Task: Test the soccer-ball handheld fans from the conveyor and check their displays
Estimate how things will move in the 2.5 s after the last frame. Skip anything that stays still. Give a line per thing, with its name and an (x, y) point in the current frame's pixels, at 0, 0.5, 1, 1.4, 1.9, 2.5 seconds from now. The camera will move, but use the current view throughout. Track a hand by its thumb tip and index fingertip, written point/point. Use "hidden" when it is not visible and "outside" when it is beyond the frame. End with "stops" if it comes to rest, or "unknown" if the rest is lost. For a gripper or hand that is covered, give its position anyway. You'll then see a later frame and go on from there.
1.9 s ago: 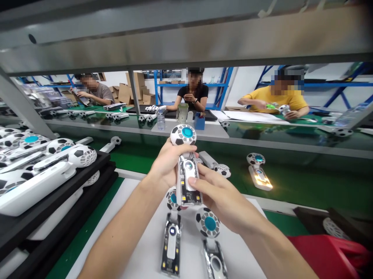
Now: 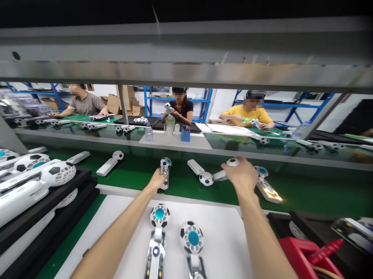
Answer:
soccer-ball handheld fan: (226, 170) (205, 171) (158, 150) (152, 150) (158, 154) (161, 150)
soccer-ball handheld fan: (200, 172) (200, 172) (210, 173) (219, 174) (212, 182) (212, 153)
left hand: (169, 171)/(167, 170) (173, 179)/(170, 170) (167, 157)/(162, 149) (157, 148)/(156, 147) (165, 155)/(163, 152) (166, 155)/(170, 143)
right hand: (224, 164)/(233, 159) (202, 159)/(210, 154) (209, 173)/(216, 167) (210, 164)/(224, 158) (208, 182)/(210, 184) (215, 150)/(205, 152)

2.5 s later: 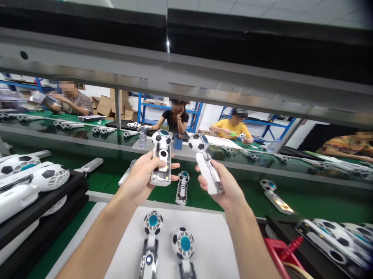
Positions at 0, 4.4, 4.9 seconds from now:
soccer-ball handheld fan: (162, 157) hidden (138, 181)
soccer-ball handheld fan: (127, 173) (127, 173) (186, 179)
right hand: (208, 160)/(200, 161) (209, 179)/(213, 177) (182, 189)/(184, 182)

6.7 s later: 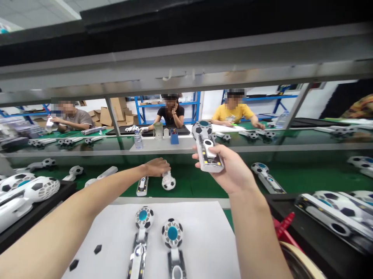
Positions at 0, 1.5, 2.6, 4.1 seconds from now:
soccer-ball handheld fan: (207, 146) (160, 162) (162, 161) (184, 152)
soccer-ball handheld fan: (168, 176) (131, 166) (127, 167) (106, 165)
left hand: (171, 165)/(171, 165) (130, 180)/(135, 163) (128, 181)/(136, 161) (122, 165)/(117, 163)
right hand: (208, 149)/(201, 143) (151, 174)/(159, 149) (155, 173)/(162, 149) (164, 152)/(169, 150)

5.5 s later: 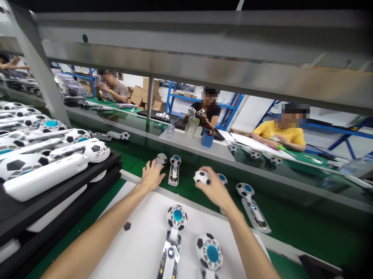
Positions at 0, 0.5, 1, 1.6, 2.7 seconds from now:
soccer-ball handheld fan: (202, 178) (213, 172) (225, 164) (234, 163) (230, 167)
soccer-ball handheld fan: (158, 164) (158, 166) (178, 155) (190, 155) (191, 159)
left hand: (164, 174)/(164, 167) (164, 163)/(162, 163) (178, 159)/(183, 151) (202, 176)/(195, 149) (202, 177)/(200, 159)
right hand: (199, 183)/(199, 171) (205, 177)/(211, 174) (224, 171)/(217, 165) (223, 180)/(225, 155) (224, 180)/(226, 151)

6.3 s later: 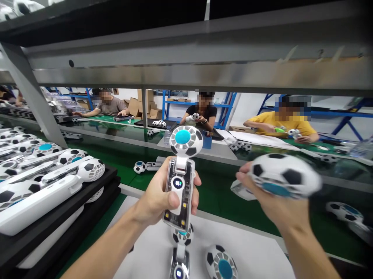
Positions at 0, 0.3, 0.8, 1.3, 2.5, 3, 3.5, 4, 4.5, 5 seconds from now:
soccer-ball handheld fan: hidden (236, 178) (218, 182) (219, 186) (281, 204) stops
soccer-ball handheld fan: (181, 177) (171, 173) (168, 183) (177, 180) (155, 180) (157, 174) (158, 174) (163, 178) (208, 191) (208, 191)
soccer-ball handheld fan: (147, 166) (147, 166) (147, 166) (147, 166) (147, 166) (147, 166) (147, 166) (147, 166) (147, 166) (267, 201)
soccer-ball handheld fan: hidden hidden hidden hidden (200, 169) (200, 169) (200, 169) (200, 169) (200, 169) (239, 174)
left hand: (178, 198)/(186, 172) (176, 166)/(176, 168) (133, 187)/(179, 195) (184, 193)/(189, 184) (143, 163)/(159, 171) (166, 172)/(160, 169) (158, 177)/(158, 168) (158, 188)/(164, 174) (164, 173)/(172, 162) (230, 174)/(226, 170)

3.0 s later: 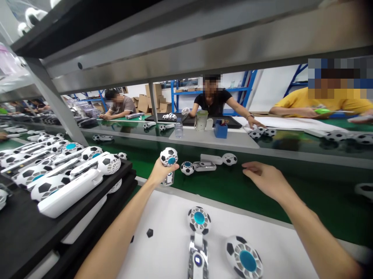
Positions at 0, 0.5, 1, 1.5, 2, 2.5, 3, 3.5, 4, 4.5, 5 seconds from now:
soccer-ball handheld fan: (168, 166) (170, 166) (176, 170) (225, 181) stops
soccer-ball handheld fan: (198, 167) (198, 167) (198, 167) (198, 167) (288, 192) outside hidden hidden hidden (250, 151) (242, 156)
soccer-ball handheld fan: (219, 159) (219, 159) (219, 159) (219, 159) (262, 164) (262, 147) hidden (192, 138) (190, 148) (197, 153) (195, 154)
left hand: (179, 164)/(173, 161) (172, 169)/(171, 161) (172, 180)/(177, 167) (177, 165)/(184, 154) (251, 164)/(246, 160) (258, 143)/(255, 147) (220, 175)/(218, 150) (206, 188)/(191, 126) (201, 179)/(207, 160) (215, 186)/(212, 162) (215, 186)/(210, 162)
right hand: (246, 170)/(242, 168) (245, 171)/(241, 168) (243, 172)/(239, 170) (230, 180)/(229, 163) (245, 191)/(245, 184) (275, 166)/(273, 171) (290, 169)/(268, 144) (247, 172)/(242, 142) (250, 175)/(244, 143) (248, 179)/(248, 140) (244, 180)/(241, 144)

